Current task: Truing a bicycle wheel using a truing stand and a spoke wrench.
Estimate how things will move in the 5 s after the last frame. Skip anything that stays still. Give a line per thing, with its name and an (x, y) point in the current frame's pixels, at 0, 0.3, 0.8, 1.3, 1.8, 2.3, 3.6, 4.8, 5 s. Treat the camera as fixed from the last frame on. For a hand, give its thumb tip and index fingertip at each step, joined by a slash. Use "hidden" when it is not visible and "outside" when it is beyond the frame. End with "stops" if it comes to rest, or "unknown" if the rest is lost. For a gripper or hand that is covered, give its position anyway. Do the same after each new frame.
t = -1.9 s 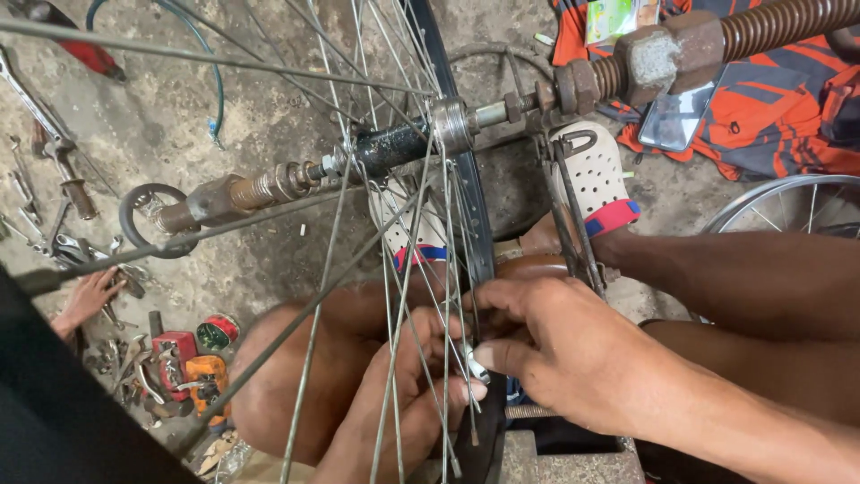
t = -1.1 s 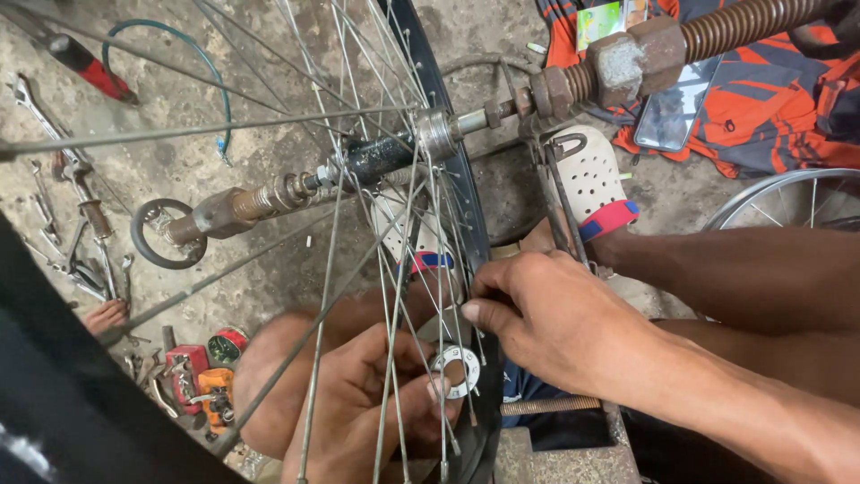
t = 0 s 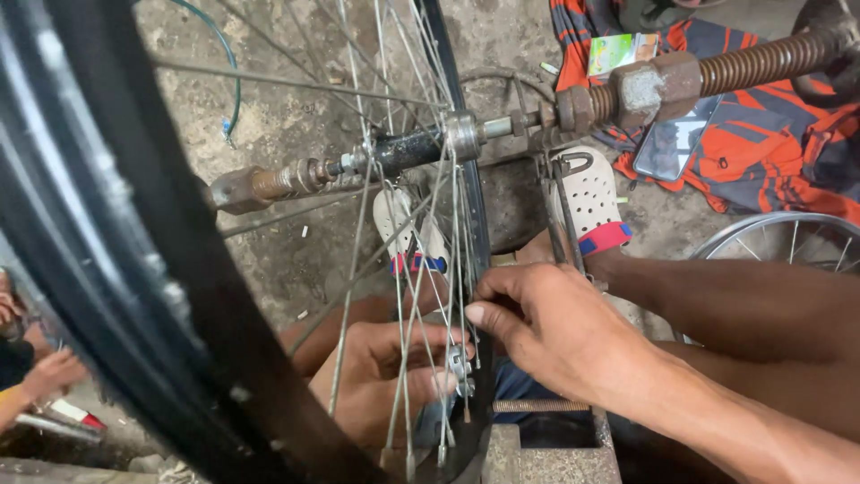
black-rimmed spoked bicycle wheel: (410, 149) (409, 145) (407, 148) (407, 147) (402, 149) (405, 150) (378, 166) (412, 151) (414, 148)
left hand: (446, 382)/(468, 355) (443, 371)/(462, 347) (456, 372)/(455, 354) (464, 368)/(454, 356) (422, 297)/(440, 314) (452, 353)/(447, 345) (450, 339)/(460, 327) (449, 301)/(458, 308) (448, 303)/(456, 310)
right hand: (469, 312)/(484, 312) (473, 317)/(488, 328) (474, 308)/(475, 309) (460, 310)/(470, 264) (440, 340)/(458, 265) (442, 349)/(462, 267) (458, 324)/(460, 243) (455, 263)/(441, 225) (457, 260)/(443, 223)

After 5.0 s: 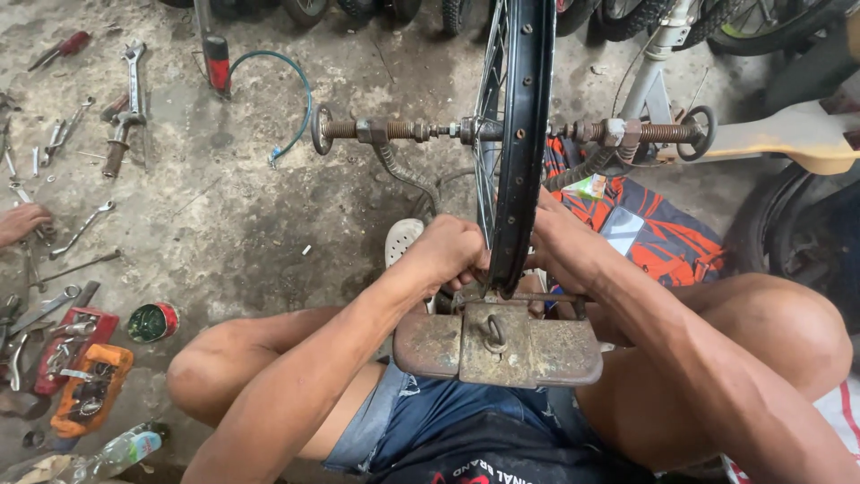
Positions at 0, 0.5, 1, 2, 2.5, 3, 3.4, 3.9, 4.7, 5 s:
left hand: (481, 253)/(484, 262) (498, 248)/(474, 261) (497, 254)/(473, 264) (298, 168)/(295, 165) (298, 175)/(295, 170) (302, 176)/(297, 168) (304, 183)/(300, 176) (306, 189)/(302, 184) stops
right hand: (511, 202)/(498, 192) (513, 202)/(500, 189) (514, 201)/(501, 184) (559, 144)/(543, 118) (551, 184)/(523, 164) (567, 237)/(533, 235) (538, 194)/(533, 117) (555, 235)/(504, 223) (550, 201)/(515, 163) (576, 258)/(533, 264)

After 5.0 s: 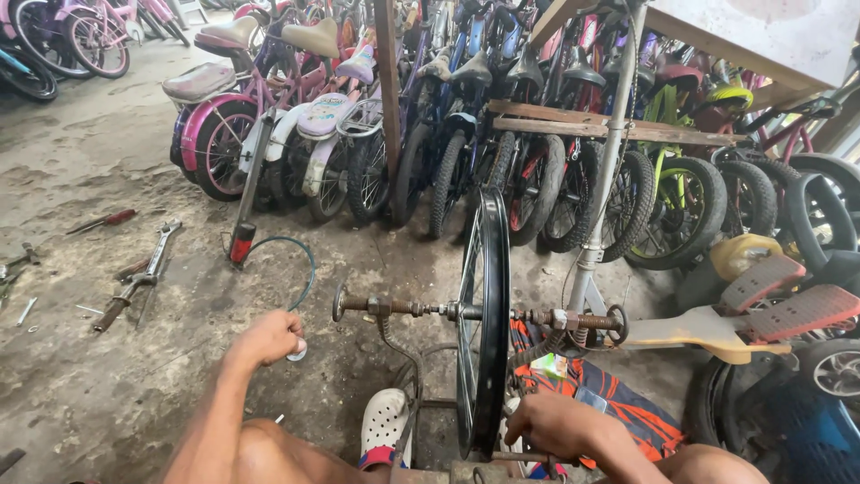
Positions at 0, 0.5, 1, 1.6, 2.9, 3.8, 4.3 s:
right hand: (538, 431)/(501, 435) (516, 376)/(498, 326) (535, 418)/(489, 408) (525, 415)/(508, 396) (513, 420)/(499, 392) stops

